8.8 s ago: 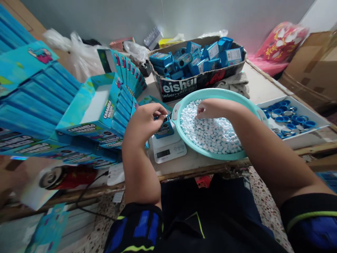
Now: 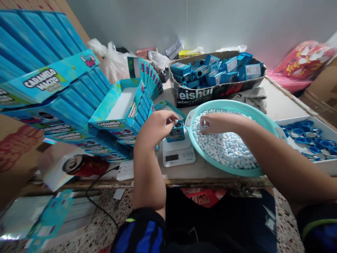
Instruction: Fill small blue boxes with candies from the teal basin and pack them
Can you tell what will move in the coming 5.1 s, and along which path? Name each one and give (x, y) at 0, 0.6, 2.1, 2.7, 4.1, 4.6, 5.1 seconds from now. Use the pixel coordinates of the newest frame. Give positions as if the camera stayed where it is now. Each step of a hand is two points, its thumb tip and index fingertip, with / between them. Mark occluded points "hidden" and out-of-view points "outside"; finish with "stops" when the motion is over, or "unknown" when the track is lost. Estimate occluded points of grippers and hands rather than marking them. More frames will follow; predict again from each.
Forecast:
left hand: (173, 123)/(179, 122) (172, 120)/(179, 117) (177, 116)/(182, 115) (180, 122)/(182, 122) (176, 113)/(177, 113) (178, 114)/(179, 114) (138, 121)/(129, 115)
right hand: (202, 133)/(202, 126) (203, 133)/(204, 128) (203, 132)/(204, 128) (203, 133)/(204, 129) (203, 132)/(204, 129) (203, 133)/(202, 129) (172, 140)/(163, 123)

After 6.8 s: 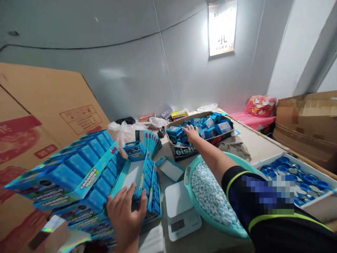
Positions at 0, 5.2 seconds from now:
left hand: (140, 194)/(137, 184) (212, 163)/(203, 155)

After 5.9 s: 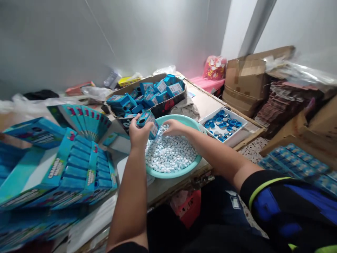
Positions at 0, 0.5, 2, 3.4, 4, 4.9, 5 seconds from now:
small blue candy box: (148, 124) (153, 132) (154, 137) (156, 139) stops
handful of pale blue candies: (165, 129) (163, 118) (147, 123) (150, 131) (148, 132) (142, 141) (142, 141)
left hand: (152, 125)/(143, 117) (155, 130)/(149, 117) (160, 136)/(157, 126) (161, 135)/(158, 131) stops
right hand: (164, 135)/(162, 129) (156, 119)/(160, 115) (133, 115)/(144, 114) (133, 121)/(145, 120) (130, 119)/(144, 124) (120, 126)/(127, 135) (120, 127)/(127, 137)

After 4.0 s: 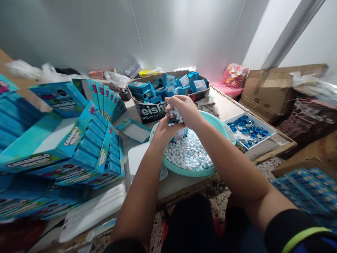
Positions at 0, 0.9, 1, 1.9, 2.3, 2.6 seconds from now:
handful of pale blue candies: (175, 116) (170, 122) (170, 122) hidden hidden hidden
left hand: (185, 125)/(182, 118) (183, 123)/(178, 119) (184, 124)/(178, 120) (177, 120)/(171, 111) (178, 120)/(173, 113) (179, 120)/(174, 114)
right hand: (160, 96)/(172, 106) (154, 97)/(154, 113) (153, 98)/(154, 115) (170, 112)/(176, 115) (165, 108)/(172, 117) (164, 106)/(173, 117)

